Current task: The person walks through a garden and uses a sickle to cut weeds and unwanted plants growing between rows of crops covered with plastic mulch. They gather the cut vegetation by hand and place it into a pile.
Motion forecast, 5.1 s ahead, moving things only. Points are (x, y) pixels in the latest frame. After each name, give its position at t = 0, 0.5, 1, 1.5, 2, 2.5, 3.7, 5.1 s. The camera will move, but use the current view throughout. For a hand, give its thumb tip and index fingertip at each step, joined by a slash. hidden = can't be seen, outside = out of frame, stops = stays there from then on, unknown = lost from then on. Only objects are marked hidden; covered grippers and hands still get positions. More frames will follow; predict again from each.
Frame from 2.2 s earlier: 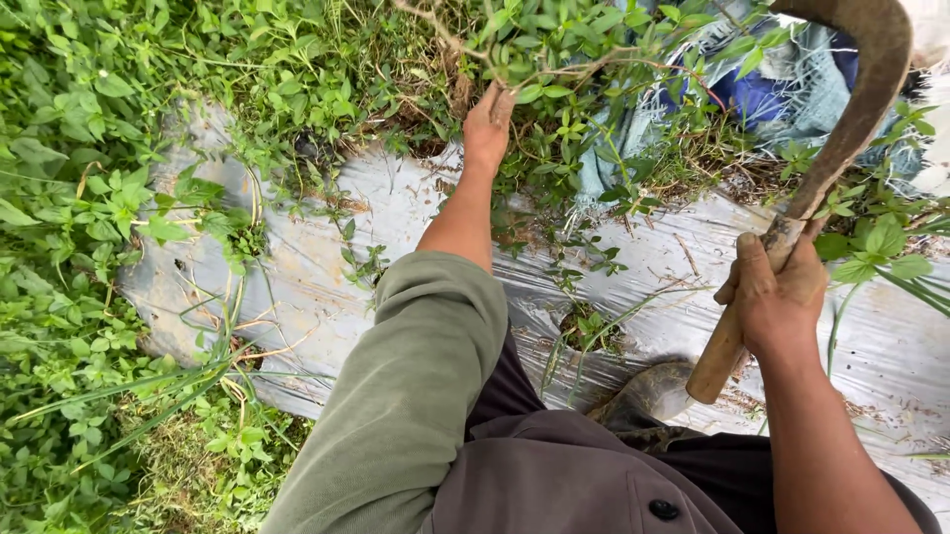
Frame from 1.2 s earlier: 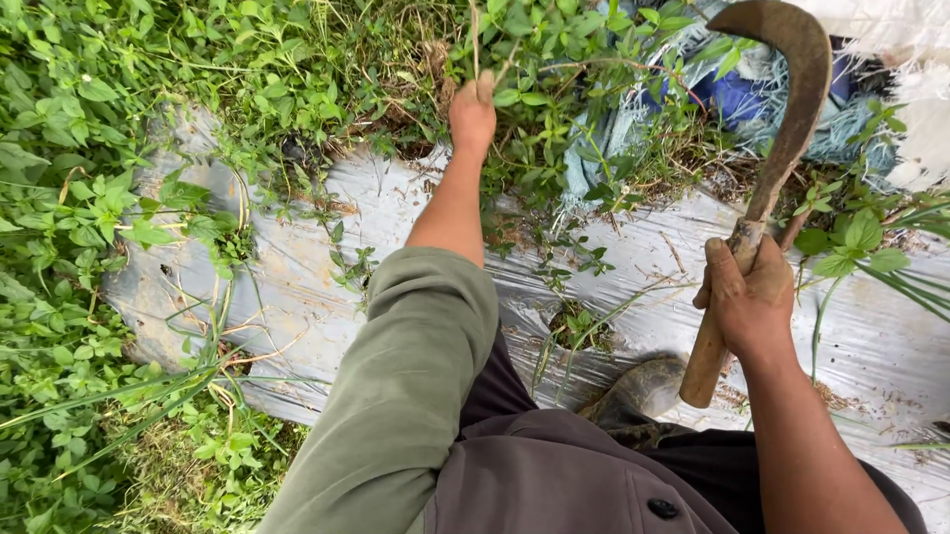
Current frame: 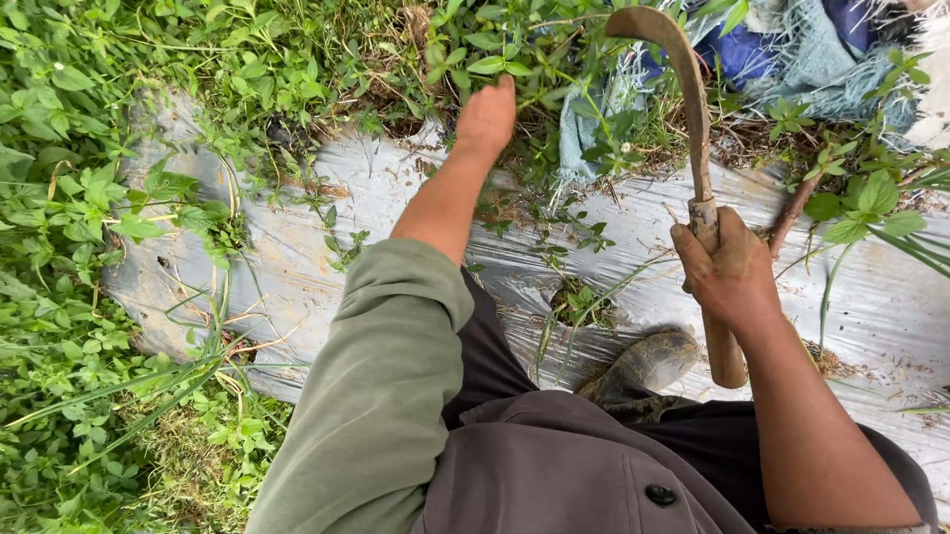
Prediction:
sickle with wooden handle: (701, 171) (720, 163) (696, 168) (661, 186) (680, 169) (624, 181) (615, 178) (700, 202)
bunch of small-leaved stringy weeds: (520, 89) (512, 97) (494, 133) (493, 135) (508, 125) (522, 112) (511, 118) (543, 144)
left hand: (493, 115)/(503, 93) (481, 92)/(504, 66) (481, 158)/(440, 151) (484, 159)/(466, 149) (500, 135)/(490, 135) (526, 151)/(525, 168) (518, 182)/(527, 185) (588, 180)/(571, 184)
right hand: (679, 231)/(705, 245) (691, 224)/(719, 245) (675, 233)/(706, 249) (650, 247)/(676, 253) (659, 231)/(686, 248) (609, 241)/(637, 244) (676, 224)/(680, 208) (689, 263)/(723, 279)

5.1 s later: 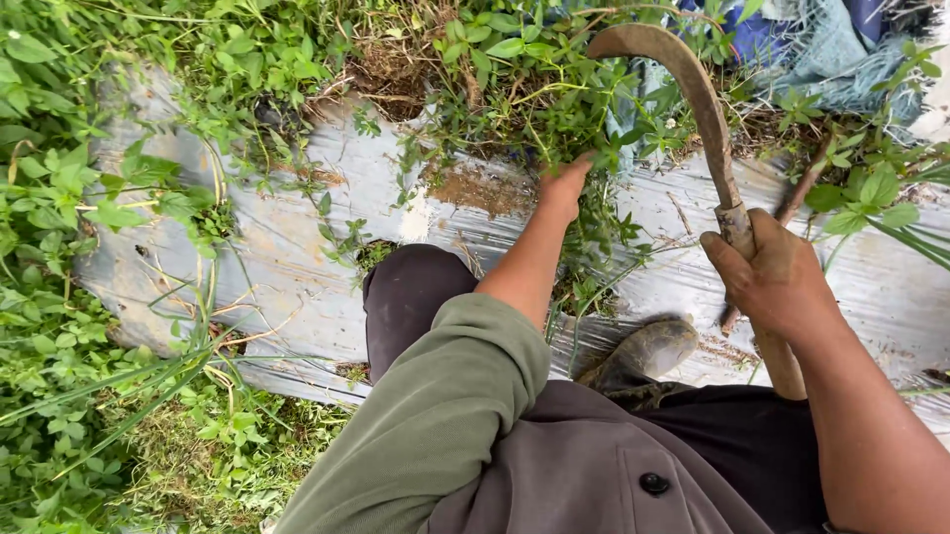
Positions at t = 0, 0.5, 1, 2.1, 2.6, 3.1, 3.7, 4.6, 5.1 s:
sickle with wooden handle: (723, 178) (648, 145) (731, 174) (870, 158) (928, 150) (928, 143) (912, 136) (928, 152) (907, 167)
bunch of small-leaved stringy weeds: (549, 119) (529, 132) (532, 122) (548, 99) hidden hidden hidden hidden hidden
frayed blue woven tarp: (764, 52) (764, 52) (764, 52) (764, 52) (764, 52) (764, 52) (746, 29) (690, 10) (550, 63)
left hand: (596, 156)/(577, 162) (555, 187)/(565, 195) (572, 188)/(578, 197) (569, 185)/(588, 167) unknown
right hand: (710, 240)/(743, 256) (670, 203)/(694, 216) (760, 232)/(785, 238) (781, 202)/(794, 220) (831, 176)/(824, 203) (830, 178)/(825, 199) (817, 179)/(823, 200) (833, 191)/(842, 211) (835, 185)/(841, 201)

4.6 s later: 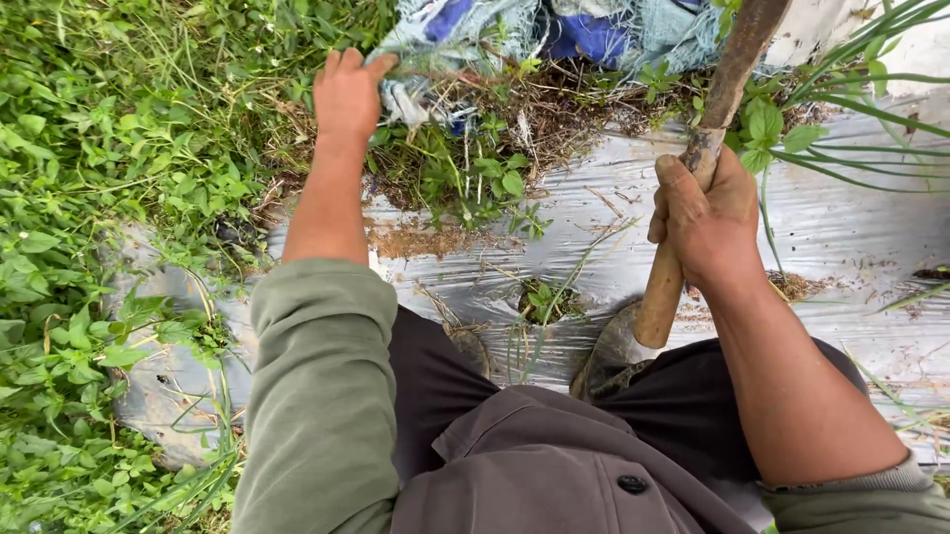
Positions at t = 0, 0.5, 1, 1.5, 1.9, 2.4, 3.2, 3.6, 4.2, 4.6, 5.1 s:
sickle with wooden handle: (720, 107) (710, 123) (690, 163) (654, 265) (655, 270) (652, 270) (652, 267) (650, 271) (657, 162) (668, 123) (665, 94)
frayed blue woven tarp: (534, 42) (419, 128) (419, 128) (419, 128) (419, 128) (419, 128) (419, 128) (419, 128) (419, 128) (419, 128) (567, 37)
left hand: (366, 85)/(394, 59) (524, 237)/(520, 245) (521, 280)/(523, 281) (530, 276)/(545, 274) (545, 295)/(550, 300) (535, 291)/(536, 294) (534, 254)/(531, 251) (529, 267)/(528, 277) (517, 212)/(530, 196) (432, 44)/(433, 48) (464, 137)/(441, 89)
right hand: (664, 161)/(679, 176) (662, 157)/(675, 168) (652, 163)/(670, 173) (644, 164)/(661, 210) (653, 174)/(663, 208) (648, 178)/(655, 214) (644, 172)/(653, 212) (631, 165)/(651, 212) (617, 174)/(640, 187) (624, 168)/(644, 185) (616, 172)/(625, 197)

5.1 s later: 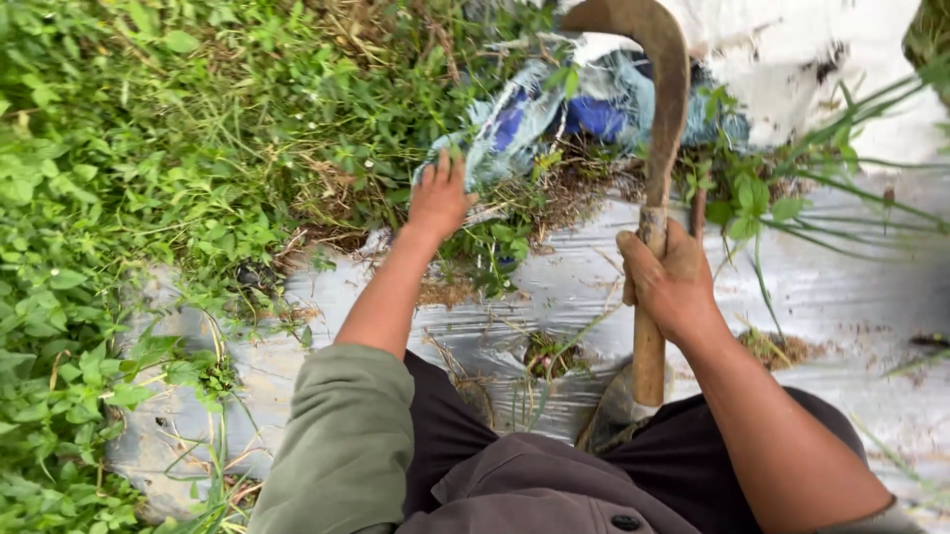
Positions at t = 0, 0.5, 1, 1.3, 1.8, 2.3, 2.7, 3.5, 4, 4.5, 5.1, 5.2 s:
sickle with wooden handle: (661, 171) (650, 172) (642, 171) (730, 212) outside outside outside outside outside outside outside outside
frayed blue woven tarp: (572, 119) (563, 119) (551, 117) stops
left hand: (477, 200)/(458, 159) (454, 193)/(468, 161) (476, 217)/(475, 201) (430, 405)/(431, 391) (182, 503)/(213, 459) (48, 351)/(91, 314) outside outside outside outside outside outside
right hand: (619, 236)/(628, 259) (612, 236)/(621, 267) (605, 238)/(614, 257) (645, 282)/(651, 310) outside (852, 178)/(918, 223) outside outside outside outside outside outside

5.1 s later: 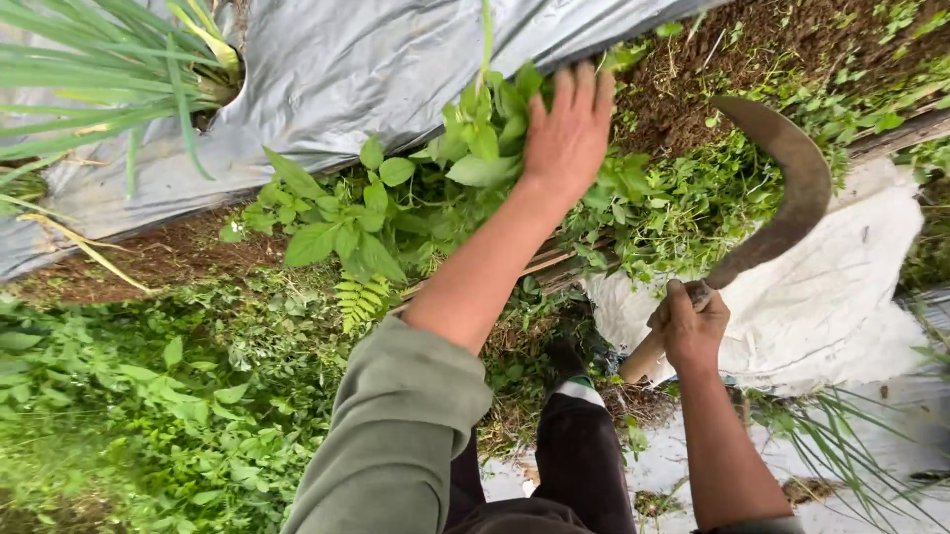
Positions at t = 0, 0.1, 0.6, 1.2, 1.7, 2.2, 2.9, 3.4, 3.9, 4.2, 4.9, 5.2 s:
sickle with wooden handle: (754, 249) (737, 229) (676, 174) (668, 165) (682, 222) (661, 165) (642, 207) (635, 172) (590, 164) (587, 170) (681, 241) (790, 234)
bunch of broad-leaved green weeds: (520, 126) (512, 139) (504, 143) (511, 135) (518, 152) (530, 153) (540, 170) (521, 170) (500, 166) (497, 166) (493, 220) (569, 223)
left hand: (583, 129)/(606, 69) (572, 142)/(581, 77) (548, 141)/(536, 130) (548, 153)/(545, 147) (548, 211)/(550, 204) (511, 143)/(512, 124) (522, 173)/(516, 166) (486, 185)/(478, 130) (493, 168)/(439, 141) (482, 198)/(464, 166) (508, 290)/(506, 264) (604, 264)/(613, 244)
right hand: (672, 280)/(677, 310) (663, 266)/(672, 296) (638, 223)/(650, 239) (645, 215)/(649, 226) (658, 277)/(667, 290) (623, 227)/(636, 239) (623, 254)/(632, 267) (614, 226)/(626, 243) (582, 215)/(596, 232) (586, 225)/(594, 236) (638, 286)/(652, 312) (689, 261)/(697, 289)

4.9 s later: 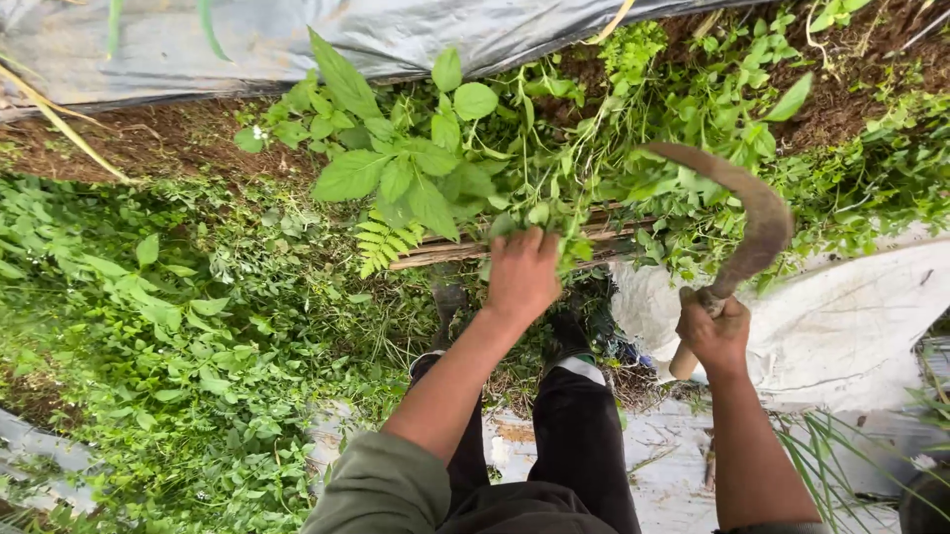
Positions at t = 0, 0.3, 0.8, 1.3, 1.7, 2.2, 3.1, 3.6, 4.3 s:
sickle with wooden handle: (753, 255) (899, 282) (845, 178) (746, 212) (770, 191) (702, 180) (694, 177) (705, 208) (630, 190)
bunch of broad-leaved green weeds: (557, 185) (653, 213) (702, 141) (668, 160) (662, 173) (636, 159) (607, 166) (594, 184) (574, 185)
left hand: (553, 268)/(557, 239) (677, 267)/(695, 248) (692, 130)/(695, 62) (640, 162)/(646, 149) (662, 210)/(666, 190) (605, 159)/(607, 127) (604, 163)/(599, 156) (569, 184)/(590, 140) (540, 205)/(552, 176)
right hand: (687, 291)/(697, 322) (764, 282)/(765, 315) (768, 230)/(778, 247) (700, 255)/(707, 277) (712, 239)/(715, 256) (669, 230)/(677, 245) (658, 232)/(665, 244) (650, 258)/(654, 271) (603, 238)/(607, 244)

